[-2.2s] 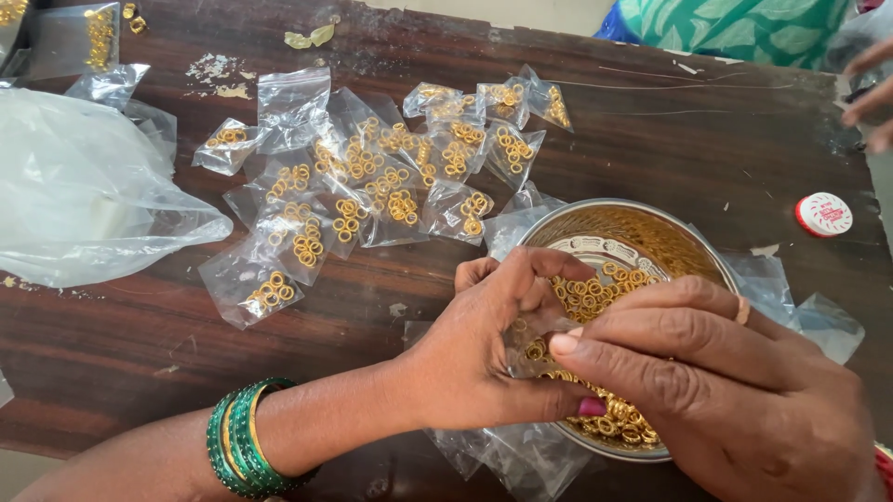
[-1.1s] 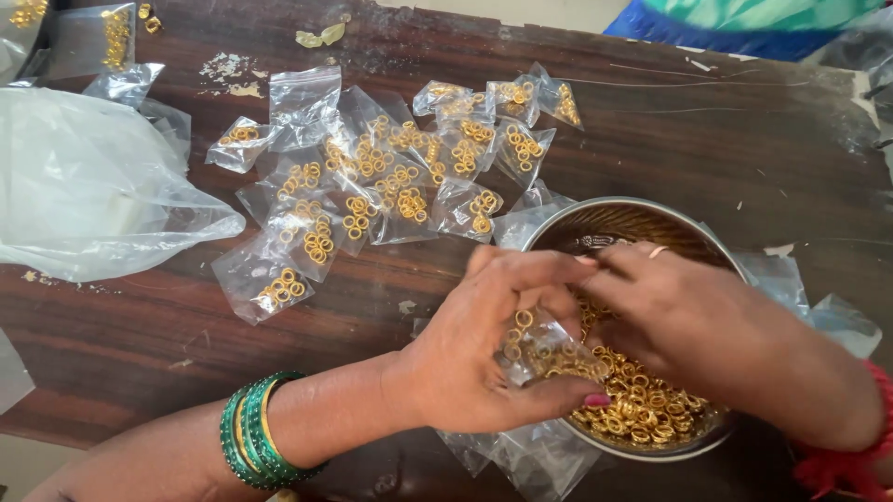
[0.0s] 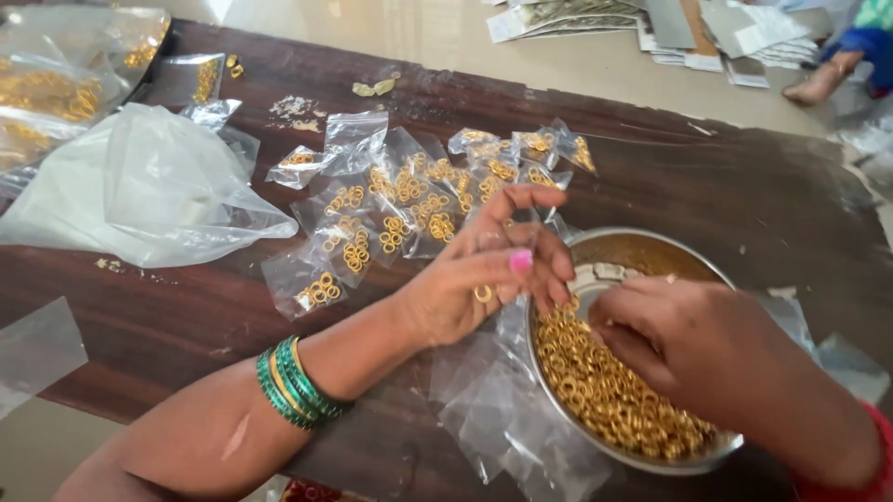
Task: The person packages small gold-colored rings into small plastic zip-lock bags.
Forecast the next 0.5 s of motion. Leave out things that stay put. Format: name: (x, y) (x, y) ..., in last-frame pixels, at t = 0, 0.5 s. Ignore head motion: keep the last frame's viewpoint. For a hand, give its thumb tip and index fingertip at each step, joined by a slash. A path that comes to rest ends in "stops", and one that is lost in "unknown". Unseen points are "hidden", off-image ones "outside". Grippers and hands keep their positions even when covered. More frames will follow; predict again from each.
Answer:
left hand: (527, 258)/(556, 195) (545, 272)/(574, 222)
right hand: (600, 335)/(608, 322) (853, 196)/(888, 195)

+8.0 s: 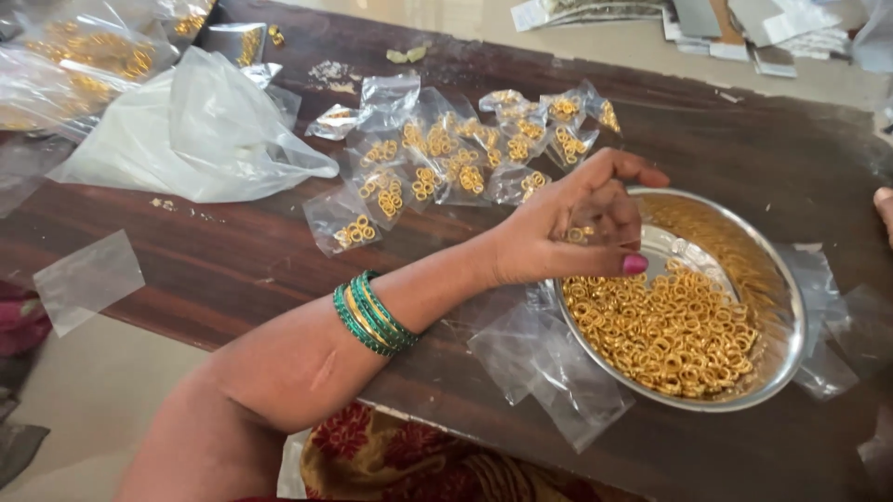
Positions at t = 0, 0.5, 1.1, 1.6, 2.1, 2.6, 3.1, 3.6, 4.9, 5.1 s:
small clear zip-lock bag: (592, 230) (587, 229) (607, 239) (611, 242) (617, 246) (587, 206) (584, 208) (583, 206) (603, 243) (625, 259)
small gold ring: hidden hidden hidden hidden hidden (690, 215) (687, 228) (662, 245) (742, 233) hidden
left hand: (634, 266)/(660, 179) (632, 265)/(659, 176) (649, 273)/(668, 175) (639, 278)/(667, 160) (634, 282)/(665, 150) (607, 219)/(662, 120) (592, 202)/(664, 128) (591, 190)/(660, 127) (630, 278)/(696, 201) (643, 302)/(704, 220)

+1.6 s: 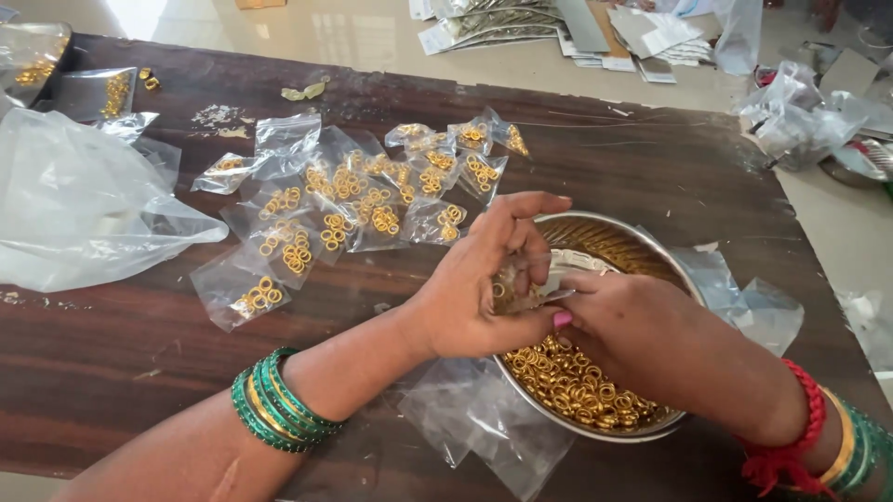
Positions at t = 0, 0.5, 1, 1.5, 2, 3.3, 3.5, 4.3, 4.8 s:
small clear zip-lock bag: (522, 284) (526, 290) (489, 256) (486, 258) (486, 255) (512, 290) (535, 303) (520, 292) (518, 283)
small gold ring: hidden hidden (586, 257) (584, 270) (565, 288) (627, 280) hidden hidden hidden
left hand: (553, 318)/(562, 198) (548, 322)/(555, 193) (506, 272)/(550, 163) (488, 257)/(554, 169) (486, 244)/(551, 167) (540, 325)/(593, 237) (556, 348)/(603, 255) (547, 336)/(595, 265) (538, 315)/(585, 246)
right hand: (566, 335)/(563, 315) (594, 259)/(586, 239) (602, 269)/(598, 244) (605, 278)/(592, 256) (591, 296)/(568, 278) (657, 283)/(643, 257) (637, 309)/(621, 278) (628, 274)/(613, 238) (578, 365)/(565, 350)

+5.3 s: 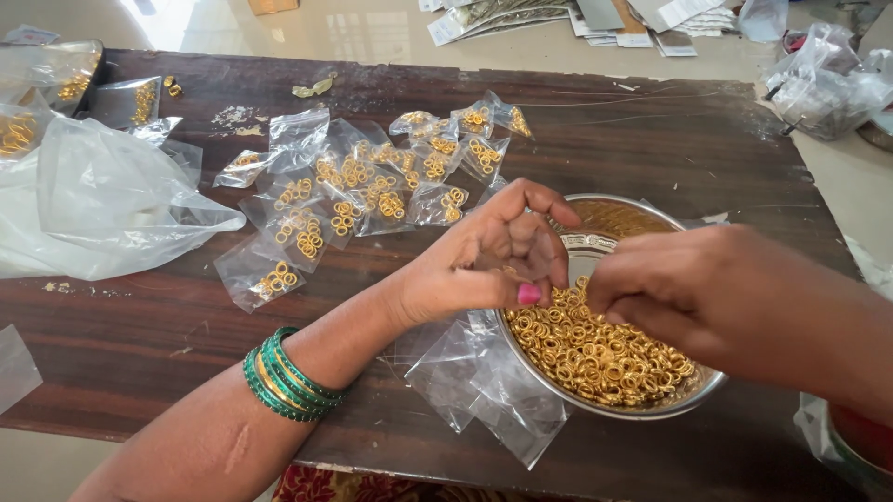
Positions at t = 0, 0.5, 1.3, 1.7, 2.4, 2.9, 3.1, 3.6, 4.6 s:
small clear zip-lock bag: (505, 259) (524, 275) (517, 269) (518, 266) (526, 276) (531, 281) (540, 268) (426, 149) (376, 148)
left hand: (527, 293)/(574, 220) (556, 314)/(580, 222) (551, 303)/(577, 208) (546, 300)/(574, 203) (550, 313)/(577, 209) (551, 325)/(598, 226) (571, 322)/(591, 232) (458, 153)/(454, 145) (443, 240)/(441, 223)
right hand: (614, 318)/(600, 302) (592, 277)/(561, 242) (573, 306)/(583, 292) (582, 332)/(562, 315) (565, 279)/(556, 258) (582, 301)/(569, 278) (597, 281)/(609, 262) (616, 236)/(613, 193) (591, 299)/(587, 267)

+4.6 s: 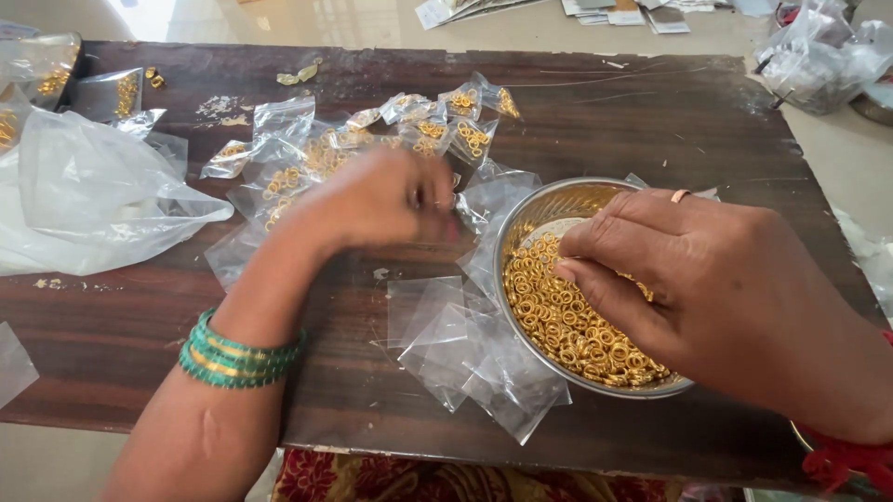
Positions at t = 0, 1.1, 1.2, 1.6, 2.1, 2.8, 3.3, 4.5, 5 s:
small clear zip-lock bag: hidden hidden hidden (472, 333) (482, 286) (537, 302) (525, 289) (512, 287) (500, 243)
left hand: (432, 224)/(429, 207) (495, 353)/(457, 308) (496, 348)/(461, 307) (491, 336)/(469, 305) (489, 269)/(478, 256) (566, 356)/(584, 207) (564, 331)/(579, 247) (528, 307)/(560, 264) (525, 254)/(541, 215)
right hand: (576, 279)/(573, 247) (571, 288)/(577, 253) (572, 289)/(579, 250) (554, 445)/(554, 381) (546, 390)/(537, 362) (555, 310)/(562, 278) (557, 301)/(566, 271) (547, 340)/(532, 311) (633, 259)/(607, 227)

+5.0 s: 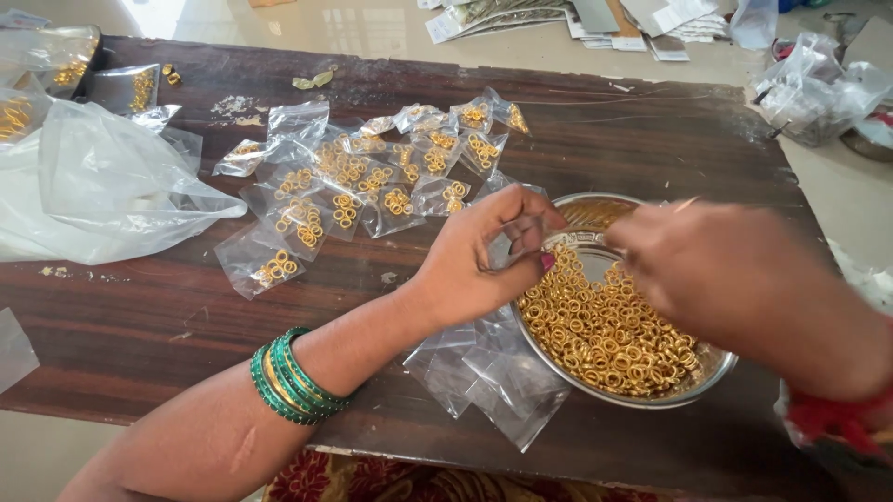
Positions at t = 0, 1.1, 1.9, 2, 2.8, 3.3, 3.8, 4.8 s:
small clear zip-lock bag: (513, 251) (528, 267) (537, 270) (532, 269) (537, 270) (540, 271) (536, 269) (501, 217)
left hand: (538, 262)/(555, 225) (547, 282)/(564, 234) (574, 307)/(568, 229) (574, 308)/(566, 230) (575, 302)/(573, 229) (569, 302)/(565, 228) (572, 306)/(568, 223) (522, 208)/(548, 174)
right hand: (640, 271)/(616, 239) (634, 274)/(601, 252) (600, 253)/(583, 223) (592, 262)/(575, 231) (611, 246)/(592, 219) (622, 255)/(578, 219) (586, 266)/(557, 239) (597, 293)/(559, 270)

